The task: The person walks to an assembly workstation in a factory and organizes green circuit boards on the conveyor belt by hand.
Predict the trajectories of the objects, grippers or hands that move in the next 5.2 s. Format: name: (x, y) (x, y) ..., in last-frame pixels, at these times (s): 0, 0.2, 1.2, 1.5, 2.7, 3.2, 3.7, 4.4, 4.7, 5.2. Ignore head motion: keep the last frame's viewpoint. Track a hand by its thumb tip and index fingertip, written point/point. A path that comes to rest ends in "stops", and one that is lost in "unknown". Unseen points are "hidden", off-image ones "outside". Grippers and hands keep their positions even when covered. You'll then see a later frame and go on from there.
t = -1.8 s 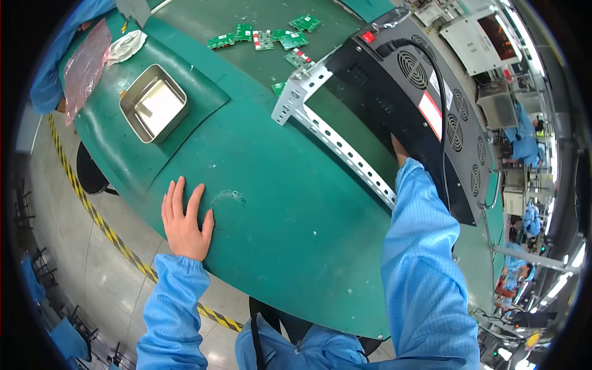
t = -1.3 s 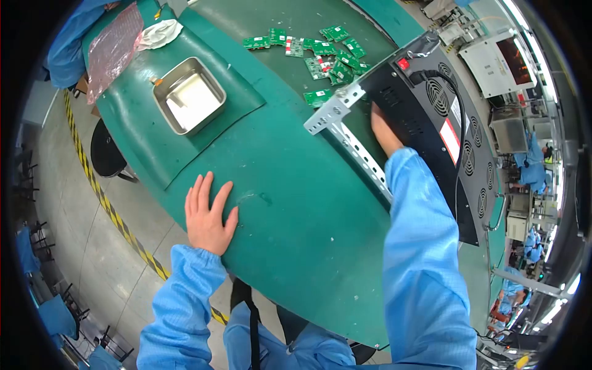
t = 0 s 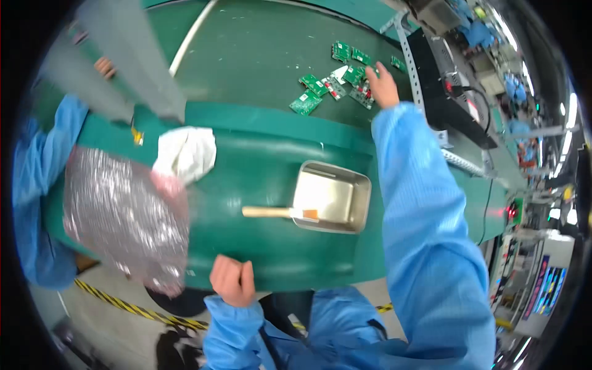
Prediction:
green circuit board: (399, 64) (392, 60) (151, 61) (134, 20) (134, 20) (134, 20) (134, 20) hidden hidden hidden
green circuit board: (361, 56) (361, 56) (361, 56) (329, 37) outside (140, 3) stops
green circuit board with red and white connectors: (334, 88) (334, 88) (334, 88) (334, 88) (334, 88) (334, 88) (334, 88) (247, 34) (175, 12) (166, 6)
green circuit board: (305, 103) (305, 103) (305, 103) (305, 103) (305, 103) (305, 103) (305, 103) (294, 100) (277, 95) (242, 85)
green circuit board: (314, 85) (314, 85) (314, 85) (314, 85) (314, 85) (314, 85) (314, 85) (314, 85) (314, 85) (278, 54)
left hand: (244, 262)/(242, 270) (240, 262)/(241, 267) (256, 257)/(250, 262) (257, 256)/(251, 263) (121, 68)/(132, 61) (268, 255)/(264, 251) (258, 266)/(257, 273) (294, 94)/(289, 74) (282, 76)/(280, 67) (245, 76)/(245, 75)
right hand: (365, 66)/(376, 61) (380, 57)/(396, 59) (152, 65)/(155, 41) (322, 51)/(337, 23) (153, 13)/(177, 6) (150, 65)/(168, 40) (332, 93)/(303, 63) (245, 42)/(248, 25) (175, 18)/outside (285, 69)/(278, 50)

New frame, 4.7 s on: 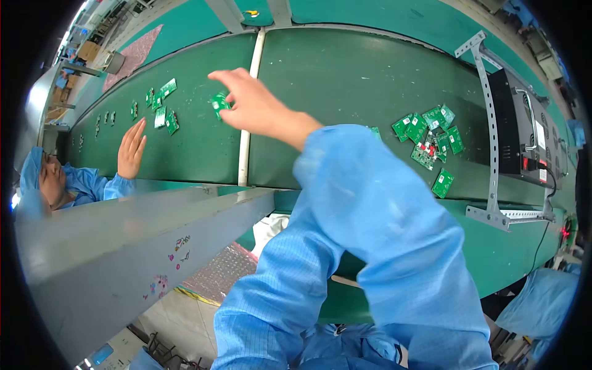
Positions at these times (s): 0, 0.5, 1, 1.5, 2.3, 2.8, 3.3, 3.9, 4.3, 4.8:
green circuit board with red and white connectors: (220, 105) (206, 103) hidden hidden hidden hidden hidden hidden hidden hidden
green circuit board: (358, 175) (324, 184) (228, 161) (174, 150) (174, 150) (174, 150) (174, 150) (174, 150) (174, 150) hidden
green circuit board: (374, 134) (357, 134) (190, 137) (190, 137) (190, 137) (190, 137) (190, 137) (190, 137) (190, 137) hidden
green circuit board: (404, 127) (404, 127) (404, 127) (395, 128) (169, 114) stops
green circuit board: (417, 128) (411, 128) (406, 128) (401, 129) (264, 87) (200, 80) stops
green circuit board: (455, 140) (455, 140) (455, 140) (455, 140) (455, 140) (450, 138) (428, 140) (254, 123) (175, 130) (175, 130)
green circuit board: hidden hidden hidden hidden (434, 146) (434, 146) (408, 141) (289, 262) (216, 202) (168, 153)
left hand: (362, 156)/(359, 146) (328, 188)/(327, 180) (161, 216)/(152, 204) (171, 170)/(172, 151) (180, 248)/(175, 238) (361, 253)/(371, 233) (408, 154)/(412, 136) (287, 275)/(290, 251) (166, 191)/(155, 179) (173, 226)/(161, 214)
right hand: (224, 109)/(214, 78) (363, 144)/(354, 122) (262, 135)/(260, 109) (410, 142)/(397, 113) (189, 98)/(199, 59) (440, 142)/(460, 115) (419, 143)/(428, 140) (248, 116)/(253, 107) (360, 133)/(364, 102) (365, 137)/(361, 113)

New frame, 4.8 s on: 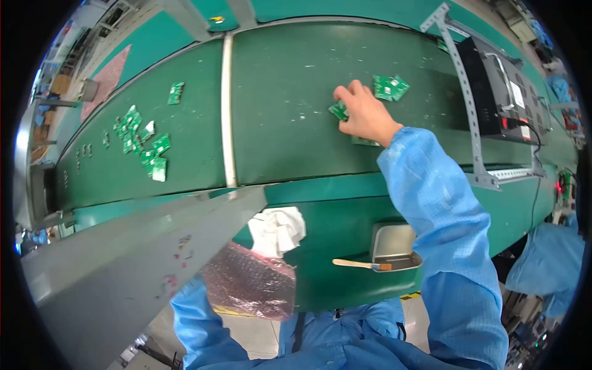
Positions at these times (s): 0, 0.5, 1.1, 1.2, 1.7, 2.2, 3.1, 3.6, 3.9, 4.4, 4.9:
green circuit board: (339, 111) (171, 129) (171, 129) (171, 129) (171, 129) (171, 129) hidden hidden hidden hidden hidden
green circuit board: (383, 88) (383, 88) (375, 95) (376, 101) (229, 95) (189, 147) (189, 147) (189, 147) (189, 147) hidden hidden
green circuit board: (399, 88) (399, 88) (382, 89) (381, 94) (229, 91) (181, 102) (181, 102) (181, 102) (181, 102) hidden hidden
green circuit board with red and white connectors: hidden (343, 108) (343, 107) (348, 113) hidden hidden (216, 297) (126, 216) (107, 192) hidden hidden
green circuit board with red and white connectors: (364, 141) (364, 141) (364, 141) (368, 129) hidden hidden (235, 318) (145, 220) (126, 187) hidden hidden
green circuit board: (413, 151) (413, 151) (413, 151) (413, 151) (413, 151) (352, 144) (262, 140) (204, 137) (182, 137) hidden hidden
left hand: (171, 239)/(157, 230) (228, 284)/(220, 271) (359, 142)/(372, 115) (356, 143)/(360, 117) (347, 143)/(337, 136) (361, 148)/(355, 142) (208, 290)/(215, 297) (118, 218)/(124, 219) (102, 198)/(108, 200) (114, 201)/(118, 193) (241, 312)/(252, 298)
right hand: (343, 121)/(335, 98) (247, 137)/(237, 105) (375, 95)/(390, 80) (375, 97)/(388, 79) (211, 82)/(220, 82) (223, 84)/(231, 66) (255, 137)/(260, 137) (299, 179)/(297, 170) (382, 213)/(378, 200) (391, 249)/(383, 233) (435, 317)/(425, 297)

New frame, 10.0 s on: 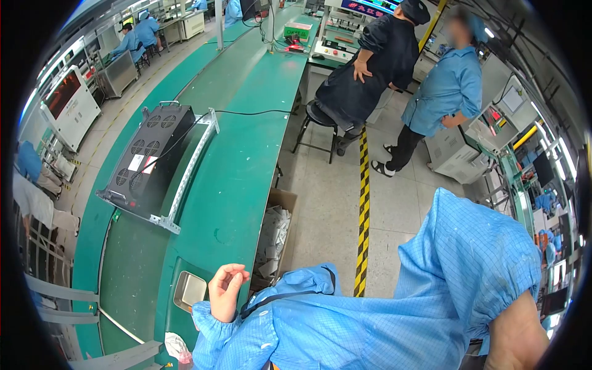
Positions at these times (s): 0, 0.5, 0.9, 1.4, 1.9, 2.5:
left hand: (240, 274)/(242, 268) (246, 275)/(249, 269) (246, 277)/(248, 270) (242, 284)/(242, 278) (237, 290)/(236, 283) (251, 295)/(249, 289)

